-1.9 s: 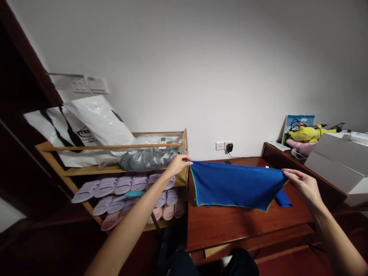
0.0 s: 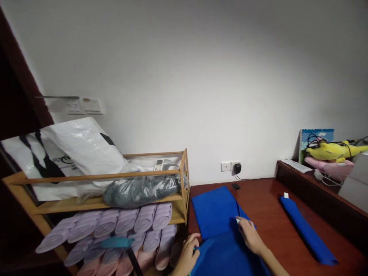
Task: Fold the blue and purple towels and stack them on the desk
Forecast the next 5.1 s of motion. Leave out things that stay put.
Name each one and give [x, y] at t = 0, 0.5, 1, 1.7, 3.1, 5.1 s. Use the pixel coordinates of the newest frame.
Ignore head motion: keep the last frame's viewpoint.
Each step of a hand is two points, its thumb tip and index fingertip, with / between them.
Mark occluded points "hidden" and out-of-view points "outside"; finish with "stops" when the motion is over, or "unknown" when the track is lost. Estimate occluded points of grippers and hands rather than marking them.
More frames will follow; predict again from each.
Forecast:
blue towel with green trim: [229, 259] [236, 261] outside outside [246, 266] hidden
left hand: [195, 250]/[201, 248] [205, 245]/[209, 236] [201, 249]/[208, 236] [195, 275]/[191, 275] [193, 220]/[190, 224] unknown
right hand: [243, 228]/[239, 226] [257, 223]/[252, 216] [255, 231]/[253, 231] [316, 267]/[315, 265] unknown

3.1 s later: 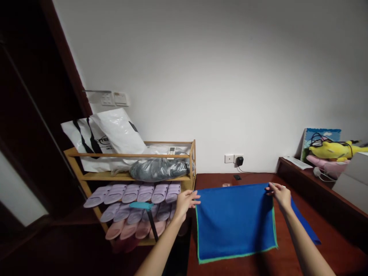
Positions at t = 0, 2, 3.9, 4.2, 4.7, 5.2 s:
blue towel with green trim: [236, 222] hidden [219, 192] stops
royal blue towel with white tag: [305, 224] [305, 224] [256, 237] [241, 247] [232, 252] [236, 252]

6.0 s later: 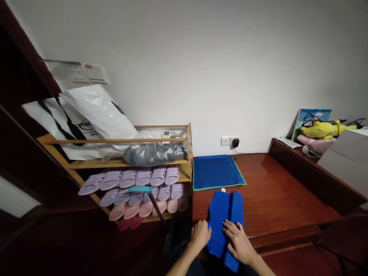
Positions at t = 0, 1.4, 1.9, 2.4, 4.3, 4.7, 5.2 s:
royal blue towel with white tag: [226, 225] [235, 216] [236, 216] [243, 215] [238, 217] [238, 218] [243, 215]
left hand: [208, 227]/[207, 227] [214, 226]/[212, 210] [214, 225]/[212, 210] [214, 225]/[211, 210] [193, 206]/[192, 203] [190, 201]/[188, 199] [188, 192]/[187, 194]
right hand: [230, 244]/[220, 229] [277, 209]/[277, 200] [245, 221]/[244, 209] unknown

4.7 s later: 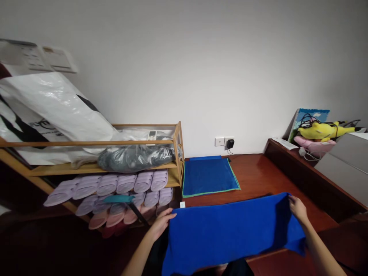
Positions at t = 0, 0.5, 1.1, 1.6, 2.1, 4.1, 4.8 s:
royal blue towel with white tag: [231, 232] [237, 229] [233, 213] [232, 210] [235, 214] [248, 231] [243, 232]
left hand: [177, 214]/[175, 211] [175, 204]/[174, 205] [180, 185]/[179, 187] [203, 233]/[206, 216] [195, 237]/[193, 220] [236, 178]/[236, 177] [202, 167]/[195, 168]
right hand: [290, 199]/[287, 197] [294, 196]/[290, 193] [275, 181]/[278, 176] [249, 204]/[250, 195] [289, 223]/[285, 215] [309, 255]/[305, 253] [305, 204]/[302, 197]

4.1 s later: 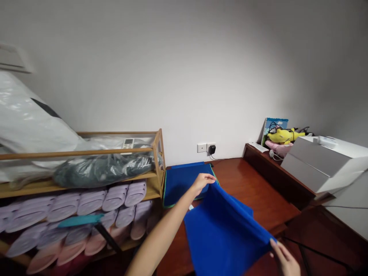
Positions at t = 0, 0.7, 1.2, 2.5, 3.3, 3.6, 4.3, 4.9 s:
royal blue towel with white tag: [227, 230] [219, 228] [211, 210] [210, 211] [195, 248] [199, 253] [196, 220] [196, 231]
left hand: [216, 181]/[216, 179] [182, 172]/[175, 173] [174, 177]/[167, 175] [173, 184]/[171, 187] [120, 226]/[121, 241] [157, 206]/[153, 218] [185, 207]/[184, 196] [183, 231]/[183, 214]
right hand: [276, 239]/[274, 239] [267, 194]/[266, 189] [249, 181]/[248, 175] [244, 177]/[244, 172] [259, 192]/[260, 189] [233, 188]/[234, 191] [205, 203]/[207, 193] [209, 225]/[211, 211]

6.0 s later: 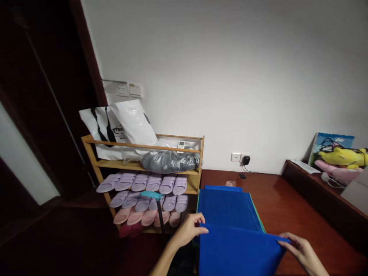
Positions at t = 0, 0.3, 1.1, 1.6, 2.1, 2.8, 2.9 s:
royal blue towel with white tag: [239, 253] [241, 245] [239, 219] [228, 213] [224, 213] [227, 229] [227, 241]
left hand: [207, 232]/[203, 227] [208, 212]/[204, 212] [208, 183]/[207, 186] [210, 176]/[209, 178] [218, 202]/[216, 193] [218, 219]/[218, 207] [218, 229]/[219, 216]
right hand: [278, 242]/[277, 243] [293, 225]/[290, 221] [277, 189]/[276, 190] [248, 180]/[248, 183] [230, 203]/[232, 195] [235, 222]/[239, 212] [240, 239]/[241, 225]

